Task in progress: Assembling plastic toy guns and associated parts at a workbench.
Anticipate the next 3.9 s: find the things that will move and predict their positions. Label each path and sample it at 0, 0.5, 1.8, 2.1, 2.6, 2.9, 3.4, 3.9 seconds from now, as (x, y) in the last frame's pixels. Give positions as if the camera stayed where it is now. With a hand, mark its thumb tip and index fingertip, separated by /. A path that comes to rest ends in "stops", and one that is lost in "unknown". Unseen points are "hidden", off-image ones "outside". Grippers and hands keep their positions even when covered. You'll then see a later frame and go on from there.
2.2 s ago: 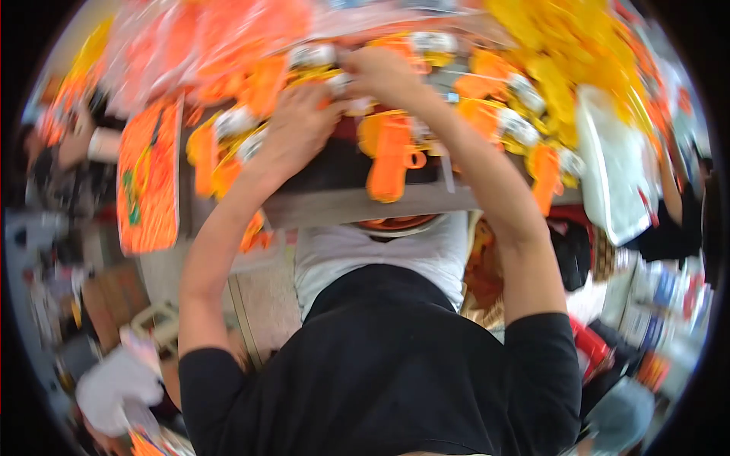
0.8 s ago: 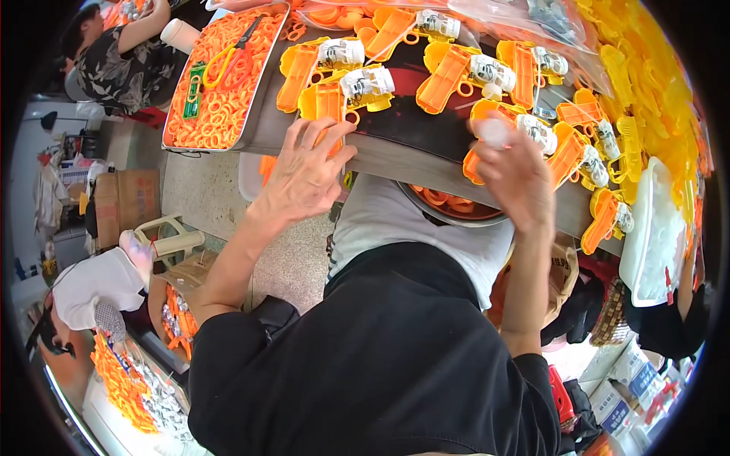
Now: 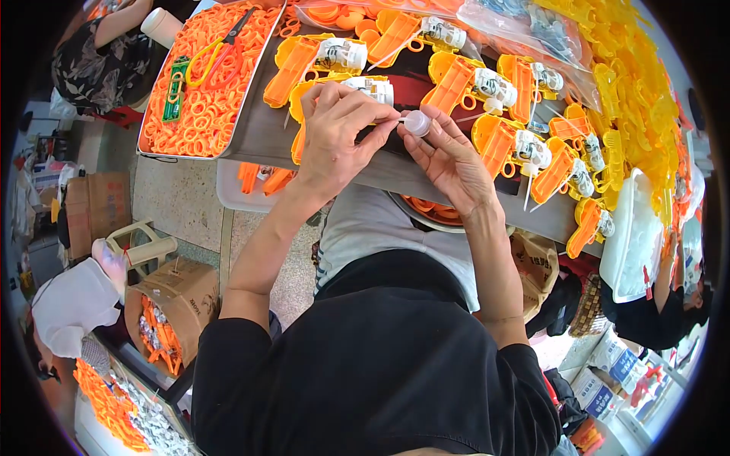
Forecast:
orange and yellow toy gun: (340, 96) (340, 96) (333, 99) (334, 95) (333, 89) (333, 91) (332, 104) (305, 85)
orange and yellow toy gun: (310, 59) (310, 59) (310, 59) (310, 59) (310, 59) (310, 59) (312, 55) (326, 29)
translucent white plastic cap: (416, 123) (415, 126) (344, 129) (371, 117) (375, 118) (372, 117) (365, 124) (328, 96)
left hand: (393, 125)/(391, 119) (398, 133)/(398, 125) (345, 142)/(346, 121) (364, 124)/(373, 109) (358, 124)/(372, 114) (353, 123)/(354, 107) (335, 153)/(349, 126) (308, 129)/(317, 99)
right hand: (437, 123)/(419, 106) (431, 128)/(419, 110) (362, 97)/(371, 73) (364, 96)/(367, 74) (365, 97)/(372, 76) (360, 98)/(371, 75) (343, 66)/(361, 36) (362, 46)/outside

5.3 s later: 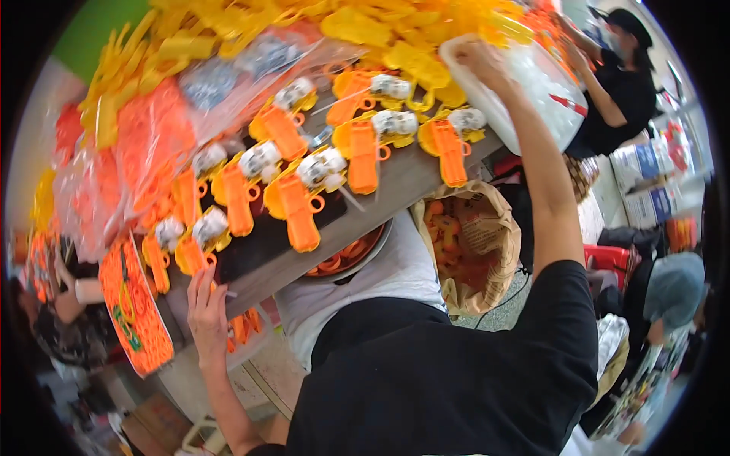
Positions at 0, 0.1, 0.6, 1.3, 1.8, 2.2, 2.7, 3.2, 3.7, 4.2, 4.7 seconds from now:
orange and yellow toy gun: (200, 239) (196, 241) (170, 267) (170, 267) (170, 267) (170, 267) (170, 267) (170, 267) (170, 267) (190, 251) (186, 250)
translucent white plastic cap: hidden hidden (348, 69) (217, 228) (225, 217) (226, 219) (232, 224) (226, 253) (223, 254) (215, 261) (224, 235)
left hand: (220, 296)/(222, 289) (225, 294)/(223, 289) (209, 273)/(204, 268) (213, 239)/(204, 231) (209, 241)/(202, 238) (213, 240)/(205, 237) (220, 242)/(212, 241) (238, 261)/(218, 251) (226, 255)/(212, 241) (224, 272)/(210, 254) (223, 245)/(221, 233)
right hand: (458, 56)/(454, 50) (457, 54)/(456, 49) (360, 73)/(355, 59) (220, 215)/(213, 210) (221, 209)/(215, 210) (221, 205)/(220, 217) (222, 204)/(234, 229) (227, 258)/(234, 244) (234, 258)/(230, 252) (208, 224)/(207, 202) (214, 219)/(208, 202)

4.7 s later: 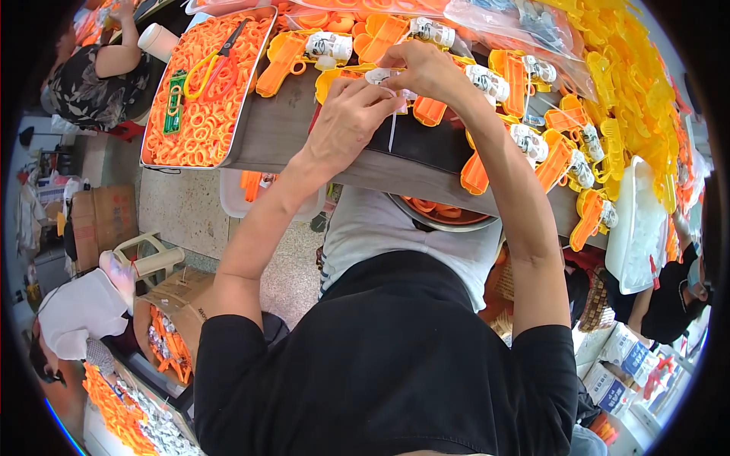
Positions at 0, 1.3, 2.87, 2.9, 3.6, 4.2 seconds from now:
orange and yellow toy gun: (358, 82) (363, 83) (284, 107) stops
translucent white plastic cap: (397, 105) (322, 109) stops
translucent white plastic cap: hidden hidden hidden hidden (646, 181) (483, 40)
left hand: (387, 112)/(398, 101) (367, 109)/(372, 94) (371, 78)/(362, 72) (369, 79)/(360, 72) (362, 61)/(360, 52) (432, 37)/(432, 29)
right hand: (386, 82)/(388, 62) (375, 89)/(383, 66) (647, 209)/(647, 206) (646, 205)/(646, 201) (651, 191)/(650, 173) (500, 36)/(477, 31)

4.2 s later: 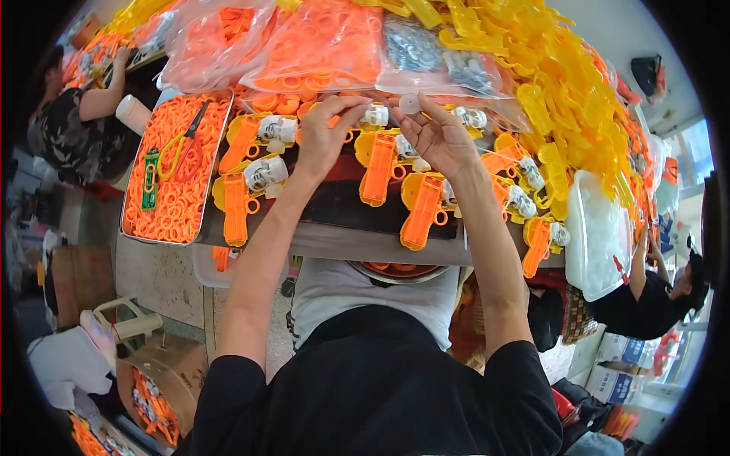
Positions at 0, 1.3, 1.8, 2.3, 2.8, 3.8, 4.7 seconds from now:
orange and yellow toy gun: (356, 117) (356, 117) (356, 117) (356, 117) (344, 114) (343, 108) (339, 110)
translucent white plastic cap: (409, 104) (364, 107) (334, 106) (352, 111) (342, 130) (364, 125) (361, 126)
left hand: (363, 111)/(364, 102) (375, 118)/(370, 96) (343, 114)/(339, 94) (357, 118)/(355, 98) (347, 131)/(345, 120) (353, 129)/(367, 125) (337, 124)/(349, 110)
right hand: (424, 97)/(404, 96) (365, 105)/(372, 99) (363, 103)/(365, 96) (360, 111)/(364, 103) (366, 110)/(383, 95) (366, 109)/(373, 101) (364, 113)/(374, 105)

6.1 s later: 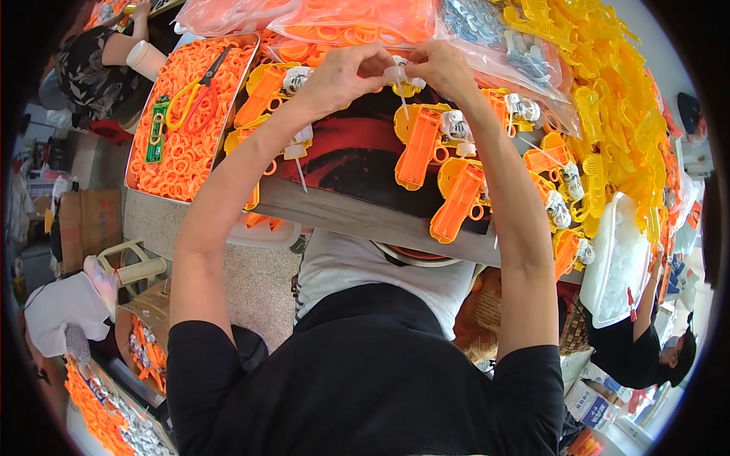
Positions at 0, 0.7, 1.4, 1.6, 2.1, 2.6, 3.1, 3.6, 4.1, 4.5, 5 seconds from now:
translucent white plastic cap: (395, 75) (403, 84) (375, 76) (379, 71) (391, 76) (401, 87) stops
left hand: (394, 83)/(394, 71) (393, 86)/(404, 78) (376, 79)/(381, 67) (375, 83)/(381, 67) (389, 82)/(387, 71) (395, 89)/(404, 78) (391, 89)/(403, 82) (392, 92)/(417, 88) (391, 91)/(405, 88) (375, 83)/(388, 78) (369, 83)/(389, 74)

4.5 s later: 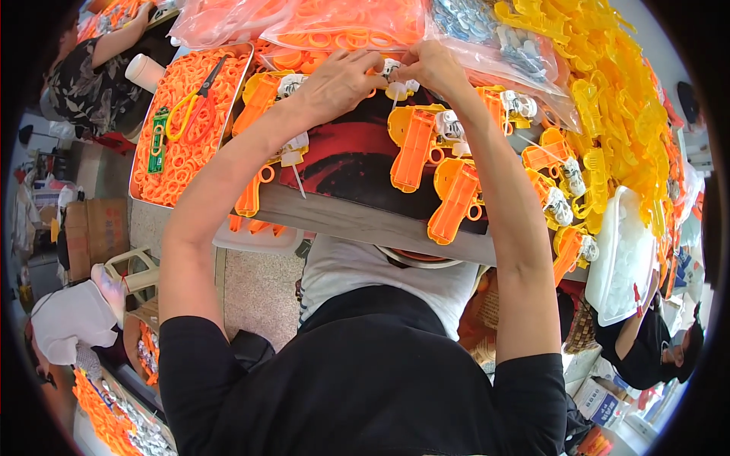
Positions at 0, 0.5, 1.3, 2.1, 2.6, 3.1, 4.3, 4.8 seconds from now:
orange and yellow toy gun: (424, 133) (424, 133) (366, 130) (390, 142) stops
orange and yellow toy gun: (464, 189) (464, 189) (448, 174) (458, 183) (445, 178) stops
orange and yellow toy gun: (546, 197) (546, 197) (546, 197) (546, 197) (541, 191) (541, 199) (557, 212) (557, 212)
left hand: (372, 86)/(384, 80) (365, 86)/(385, 76) (341, 154)/(365, 117) (449, 213)/(490, 191) (496, 233)/(504, 230) (493, 236)/(500, 236) (545, 239)/(553, 239) (527, 246)/(547, 236)
right hand: (395, 79)/(406, 67) (396, 77)/(407, 67) (440, 169)/(461, 143) (539, 295)/(545, 290) (604, 301)/(611, 298) (625, 246)/(627, 248) (565, 245)/(548, 242) (534, 245)/(541, 241)

